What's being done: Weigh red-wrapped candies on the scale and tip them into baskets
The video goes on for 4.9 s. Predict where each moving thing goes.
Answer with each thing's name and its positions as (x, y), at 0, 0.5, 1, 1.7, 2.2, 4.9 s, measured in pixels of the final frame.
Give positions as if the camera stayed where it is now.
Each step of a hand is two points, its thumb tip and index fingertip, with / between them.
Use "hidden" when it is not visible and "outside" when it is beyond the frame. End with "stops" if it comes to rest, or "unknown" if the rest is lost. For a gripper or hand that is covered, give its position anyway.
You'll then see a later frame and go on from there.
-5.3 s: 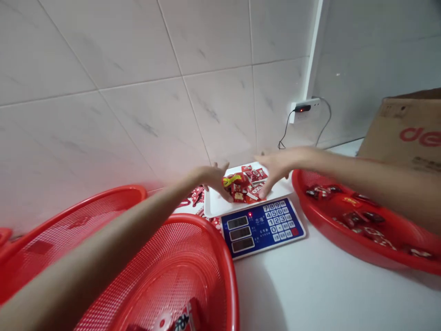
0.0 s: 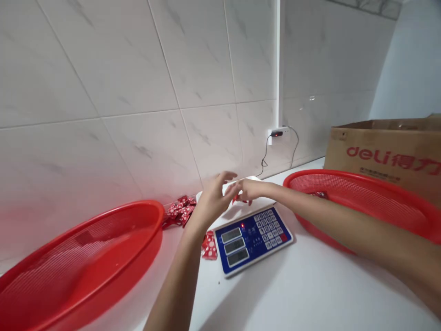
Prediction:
left hand: (239, 183)/(236, 176) (219, 181)/(220, 178) (222, 185)/(222, 182) (219, 185)/(218, 182) (223, 184)/(221, 181) (230, 205)/(230, 193)
right hand: (241, 197)/(228, 195) (319, 221)/(302, 207) unknown

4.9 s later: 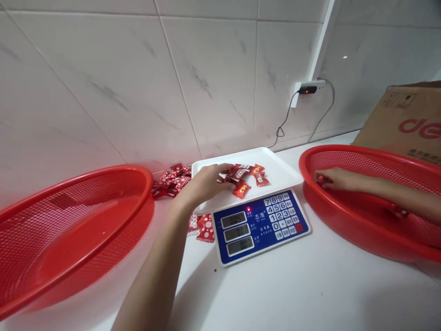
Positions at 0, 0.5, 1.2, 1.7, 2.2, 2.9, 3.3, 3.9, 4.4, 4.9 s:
small red and white candy: hidden hidden hidden (324, 165) (322, 160) (261, 176) (261, 176) (261, 176) hidden hidden
red candy packets with white pattern: hidden hidden (398, 211) (398, 211) (398, 211) hidden hidden (308, 134) (280, 170) (289, 182)
left hand: (234, 185)/(234, 168) (223, 168)/(219, 153) (237, 181)/(234, 171) (238, 191)/(239, 180) (237, 193)/(237, 179) (229, 194)/(225, 175) (228, 195)/(228, 175) (226, 192)/(222, 175) (227, 191)/(224, 172) (267, 180)/(258, 167)
right hand: (323, 182)/(322, 183) (252, 163)/(246, 155) (331, 186)/(326, 188) (328, 175)/(319, 172) (317, 167)/(313, 166) unknown

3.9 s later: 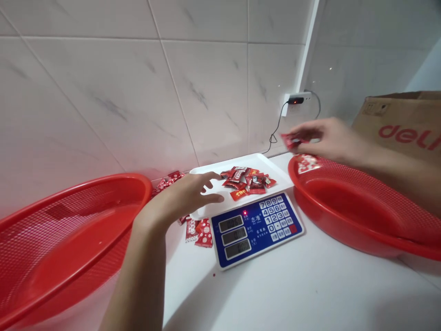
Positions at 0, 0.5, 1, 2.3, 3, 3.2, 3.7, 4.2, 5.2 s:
red candy packets with white pattern: (294, 142) (272, 174) (278, 184) hidden hidden hidden hidden hidden hidden
red polka-dot candy packet: hidden hidden hidden (218, 165) (224, 171) (223, 196) stops
left hand: (223, 196)/(219, 181) (224, 195)/(221, 178) (259, 183)/(251, 172) (218, 168)/(212, 161) (223, 177)/(224, 171) (221, 179)/(223, 173) (227, 174)/(226, 173) (221, 193)/(217, 191) (207, 209)/(209, 196)
right hand: (287, 146)/(283, 138) (256, 168)/(251, 153) (267, 163)/(263, 157) unknown

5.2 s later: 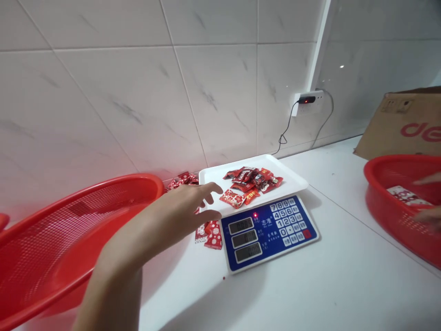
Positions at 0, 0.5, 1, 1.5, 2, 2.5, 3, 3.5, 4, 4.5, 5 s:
pink packet with yellow tab: hidden hidden hidden (265, 142) (267, 138) (228, 149) (235, 190) (235, 190) (235, 190) (234, 186) (245, 177)
handful of red snack packets: hidden hidden hidden (282, 146) (284, 146) (274, 148) (304, 130) (341, 152) (374, 173) (405, 193) (405, 193)
left hand: (218, 207)/(219, 195) (215, 208)/(213, 191) (221, 192)/(223, 184) (211, 178)/(211, 176) (220, 165)/(219, 166) (246, 153)/(234, 153) (165, 124)/(151, 105) (232, 202)/(224, 197) (225, 197)/(221, 170) (231, 206)/(235, 164) (251, 191)/(245, 174)

